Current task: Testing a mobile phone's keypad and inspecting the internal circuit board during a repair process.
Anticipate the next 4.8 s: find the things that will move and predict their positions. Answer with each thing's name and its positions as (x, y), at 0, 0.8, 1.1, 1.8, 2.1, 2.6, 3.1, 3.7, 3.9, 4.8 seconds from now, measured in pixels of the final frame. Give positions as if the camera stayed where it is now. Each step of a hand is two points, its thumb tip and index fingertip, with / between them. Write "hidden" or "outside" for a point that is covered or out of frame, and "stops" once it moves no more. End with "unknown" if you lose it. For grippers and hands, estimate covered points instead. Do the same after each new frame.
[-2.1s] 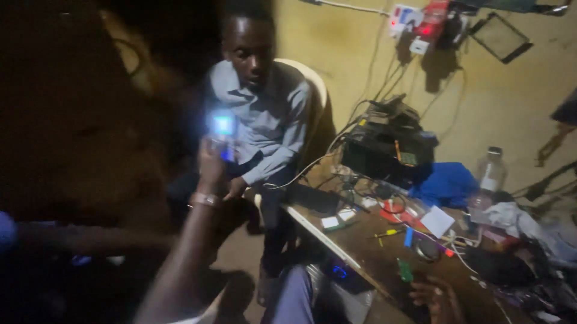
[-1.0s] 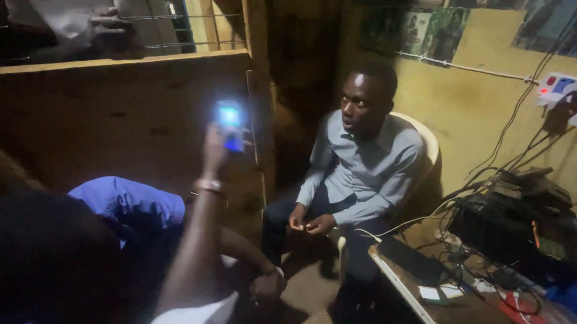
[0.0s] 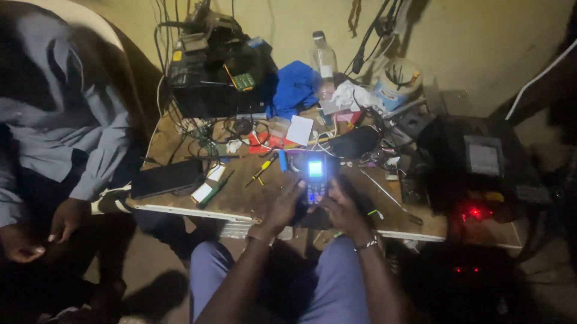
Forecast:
black keypad phone with lit screen: (316, 179) (332, 186) (334, 185) (335, 184) (336, 185) (336, 185) (332, 184) stops
left hand: (307, 184)/(307, 173) (327, 196)/(320, 176) (326, 196)/(320, 171) stops
right hand: (310, 196)/(318, 171) (329, 211)/(334, 185) (329, 206)/(337, 180) (329, 205)/(335, 181) (331, 202)/(338, 177) (332, 203)/(339, 177) (339, 211)/(339, 178) (334, 203)/(335, 173) stops

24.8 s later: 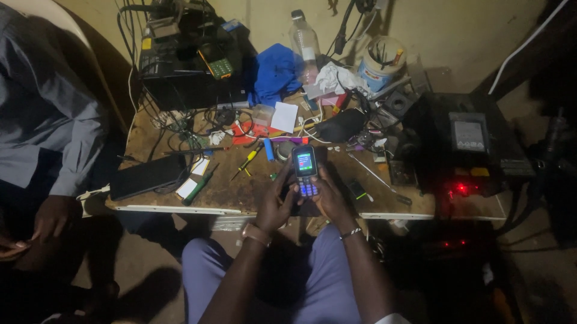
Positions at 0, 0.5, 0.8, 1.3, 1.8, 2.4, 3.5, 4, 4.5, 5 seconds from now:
right hand: (313, 178)/(308, 163) (311, 179)/(306, 165) (312, 179)/(306, 164) (313, 178)/(306, 164) (312, 178)/(305, 164) (309, 181)/(304, 167) (301, 181)/(303, 169) (303, 184)/(304, 166) (307, 184)/(308, 165) (312, 185)/(304, 165)

